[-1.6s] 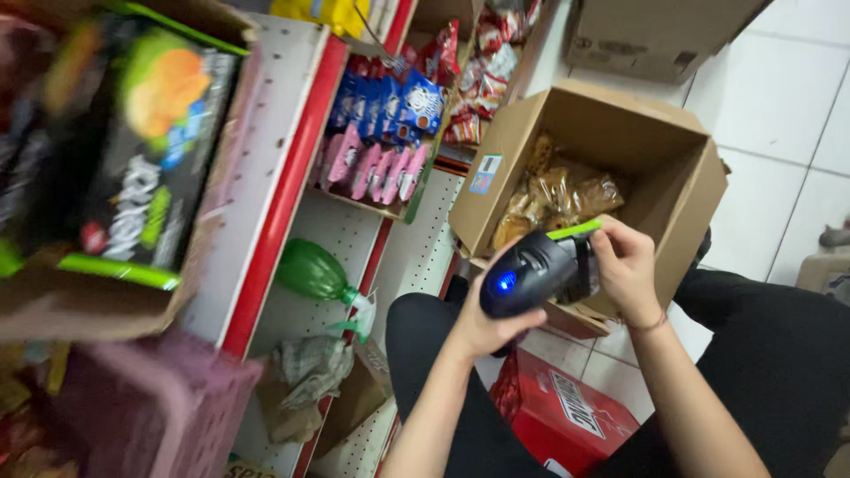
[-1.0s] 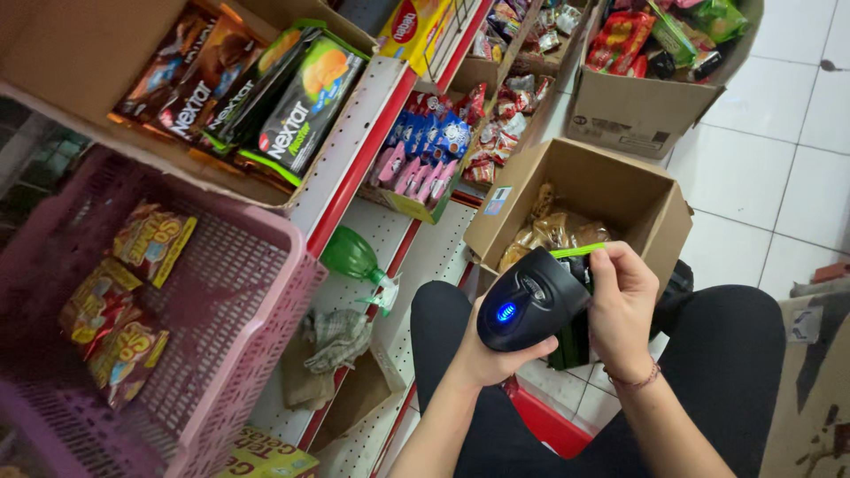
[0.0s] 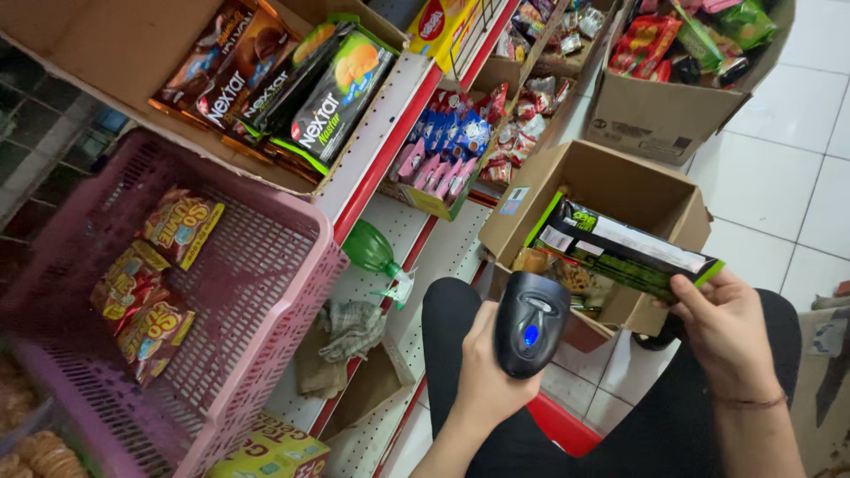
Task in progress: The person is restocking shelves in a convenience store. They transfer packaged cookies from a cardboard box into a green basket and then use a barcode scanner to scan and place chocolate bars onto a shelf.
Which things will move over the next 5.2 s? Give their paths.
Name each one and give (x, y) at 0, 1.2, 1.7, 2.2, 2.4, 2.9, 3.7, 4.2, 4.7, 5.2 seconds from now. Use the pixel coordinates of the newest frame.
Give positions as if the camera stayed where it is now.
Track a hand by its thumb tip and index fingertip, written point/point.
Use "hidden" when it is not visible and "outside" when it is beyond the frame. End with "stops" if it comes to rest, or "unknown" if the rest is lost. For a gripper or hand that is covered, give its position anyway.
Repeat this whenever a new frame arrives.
black barcode scanner: (531, 323) (480, 284) (396, 310) (375, 169) (384, 167) (386, 167) (529, 221) (555, 223) (542, 225) (551, 217)
black and green Nextar pack: (622, 250) (526, 307) (470, 150) (319, 60) (312, 57) (290, 71) stops
black and green Nextar pack: hidden hidden hidden hidden hidden hidden hidden hidden (609, 280) (586, 261)
left hand: (542, 353)/(529, 318) (503, 335)/(492, 287) (441, 332)/(347, 271) (416, 162)/(318, 128) (423, 158)/(342, 121) (423, 160)/(340, 130) (549, 236)/(535, 225) (568, 236)/(559, 228) (556, 234)/(548, 228) (566, 227)/(555, 219)
right hand: (677, 277)/(672, 264) (609, 299)/(626, 249) (519, 147)/(538, 108) (377, 71)/(410, 8) (368, 83)/(393, 10) (360, 85)/(360, 55) (595, 224)/(600, 216) (595, 286)/(588, 280) (577, 274)/(577, 278) (597, 257)/(593, 249)

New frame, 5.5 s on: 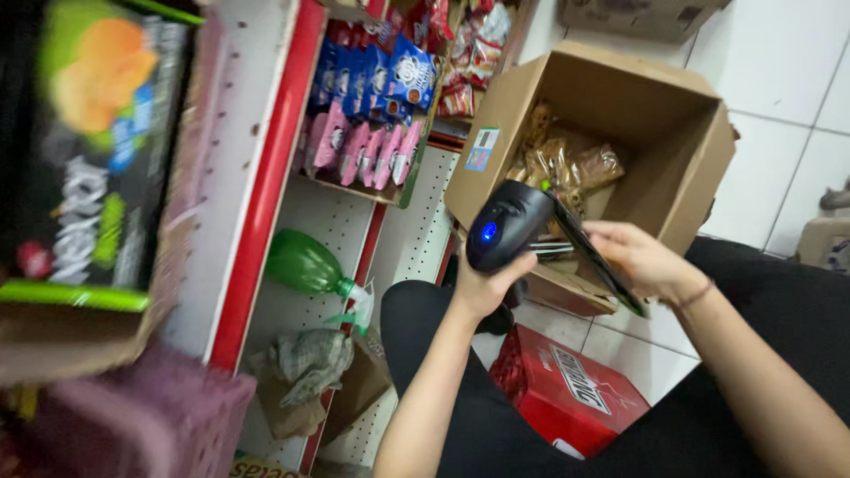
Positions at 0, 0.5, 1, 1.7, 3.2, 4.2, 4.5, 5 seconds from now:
black barcode scanner: (507, 227) (419, 355) (583, 463) (420, 370) (156, 278) (492, 231) (524, 217) (497, 197)
black and green Nextar pack: (591, 252) (540, 314) (527, 288) (493, 364) (21, 100) outside stops
left hand: (535, 258)/(524, 233) (463, 390)/(454, 333) outside/(579, 470) (458, 419)/(444, 361) (214, 280)/(35, 213) (514, 248)/(501, 231) (540, 233)/(532, 224) (515, 209)/(507, 203)
right hand: (588, 245)/(569, 247) (648, 343)/(605, 301) (589, 340)/(592, 303) (600, 430)/(584, 431) (107, 100)/(69, 50) (555, 211)/(559, 196) (570, 236)/(564, 225) (543, 213)/(544, 214)

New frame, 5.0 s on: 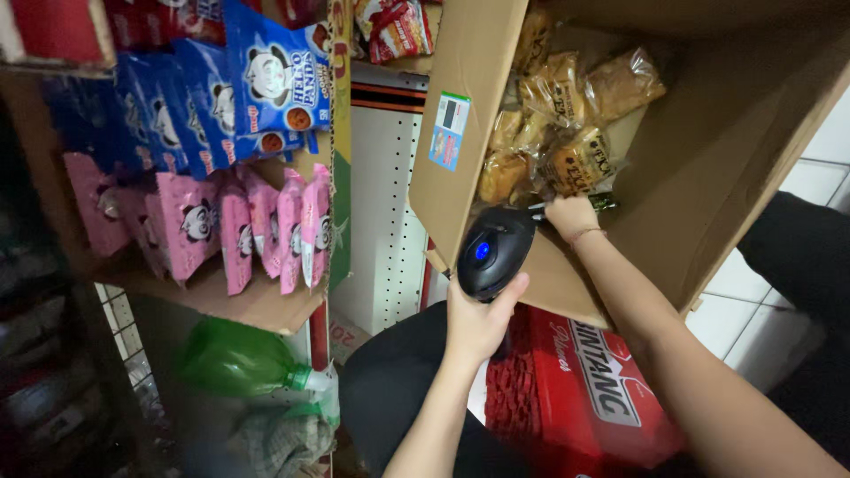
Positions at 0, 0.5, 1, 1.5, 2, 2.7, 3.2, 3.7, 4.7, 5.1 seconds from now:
black barcode scanner: (494, 252) (517, 263) outside outside outside outside outside outside hidden hidden
black and green Nextar pack: (591, 206) (572, 223) outside hidden hidden hidden hidden hidden hidden hidden
left hand: (525, 278)/(511, 262) (547, 293)/(528, 264) outside outside outside outside outside outside unknown
right hand: (556, 211)/(556, 209) (570, 214)/(560, 209) (606, 471)/outside outside outside outside outside outside unknown

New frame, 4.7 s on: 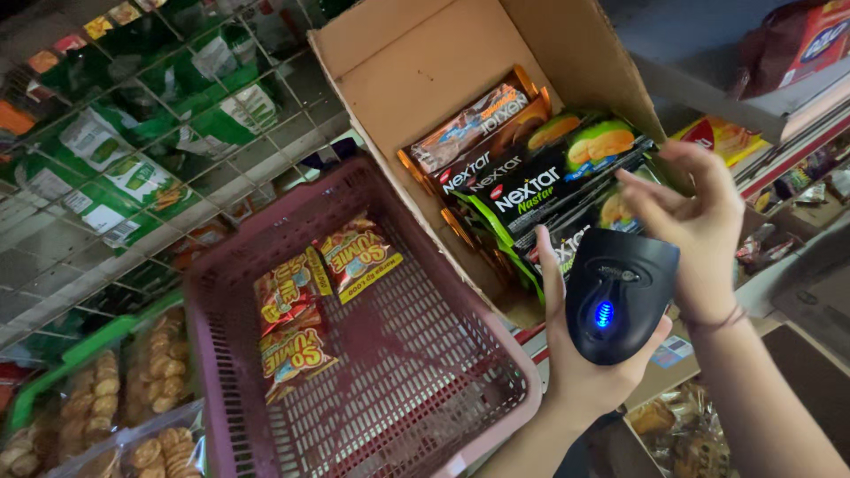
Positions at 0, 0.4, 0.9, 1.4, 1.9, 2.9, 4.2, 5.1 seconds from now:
black barcode scanner: (619, 295) (612, 297) (594, 302) (676, 374) (707, 444) (692, 418) outside outside
black and green Nextar pack: (558, 173) (521, 205) stops
left hand: (674, 317)/(578, 225) (658, 327)/(633, 270) (645, 326)/(528, 232) (720, 416)/(676, 351) (727, 472)/(716, 476) (710, 443)/(701, 444) outside outside
right hand: (632, 193)/(659, 152) (599, 215)/(608, 175) (573, 229)/(577, 179) (690, 318)/(714, 272) outside outside/(699, 471) outside outside

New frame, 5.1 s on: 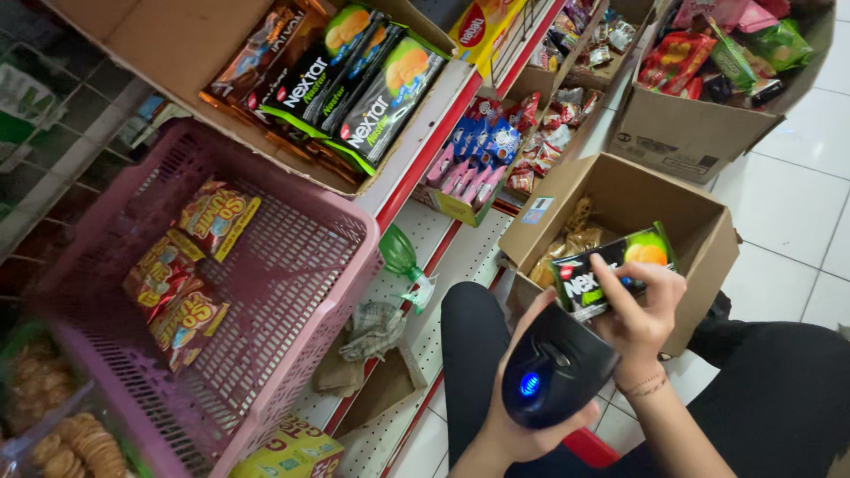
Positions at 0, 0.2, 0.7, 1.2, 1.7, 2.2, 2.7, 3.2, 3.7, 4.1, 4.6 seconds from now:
black barcode scanner: (555, 368) (542, 349) (429, 324) (478, 207) (488, 137) (478, 138) (484, 188) (561, 271) (588, 266) (616, 258) (582, 270)
black and green Nextar pack: (614, 268) (593, 265) (477, 255) (398, 51) (339, 36) (306, 43) stops
left hand: (593, 413)/(545, 300) (573, 400)/(528, 302) (457, 360)/(438, 327) (464, 213)/(365, 150) (472, 134)/(400, 88) (464, 137)/(382, 86) (476, 175)/(432, 138) (579, 265)/(573, 262) (610, 259)/(594, 247) (612, 253)/(621, 237) (613, 230)/(611, 201)
right hand: (594, 293)/(600, 261) (571, 305)/(568, 268) (562, 262)/(562, 217) (465, 32)/(466, 36) (410, 44)/(423, 13) (378, 104)/(350, 58) (443, 107)/(440, 70) (631, 271)/(636, 258) (622, 281)/(629, 268) (628, 284)/(637, 276) (619, 240)/(626, 228)

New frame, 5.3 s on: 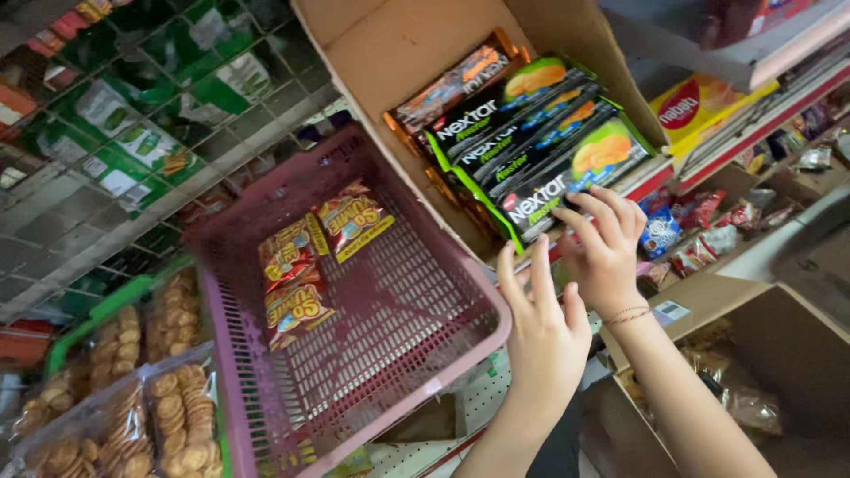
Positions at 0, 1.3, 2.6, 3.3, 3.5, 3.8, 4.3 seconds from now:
open cardboard display box of Nextar packs: (471, 100) (567, 174) (517, 159) (506, 162) stops
open cardboard box of wrapped pastries: (737, 378) (737, 378) (737, 378) (737, 378) (737, 378) (737, 378) (743, 412)
left hand: (571, 288)/(540, 239) (629, 329)/(621, 294) (586, 312)/(551, 266) (641, 415)/(634, 369) (666, 457)/(667, 414) (669, 435)/(660, 404) (652, 370)/(629, 363)
right hand: (567, 237)/(561, 212) (663, 276)/(662, 266) (568, 255)/(567, 213) (662, 374)/(695, 339) outside/(798, 460) outside outside

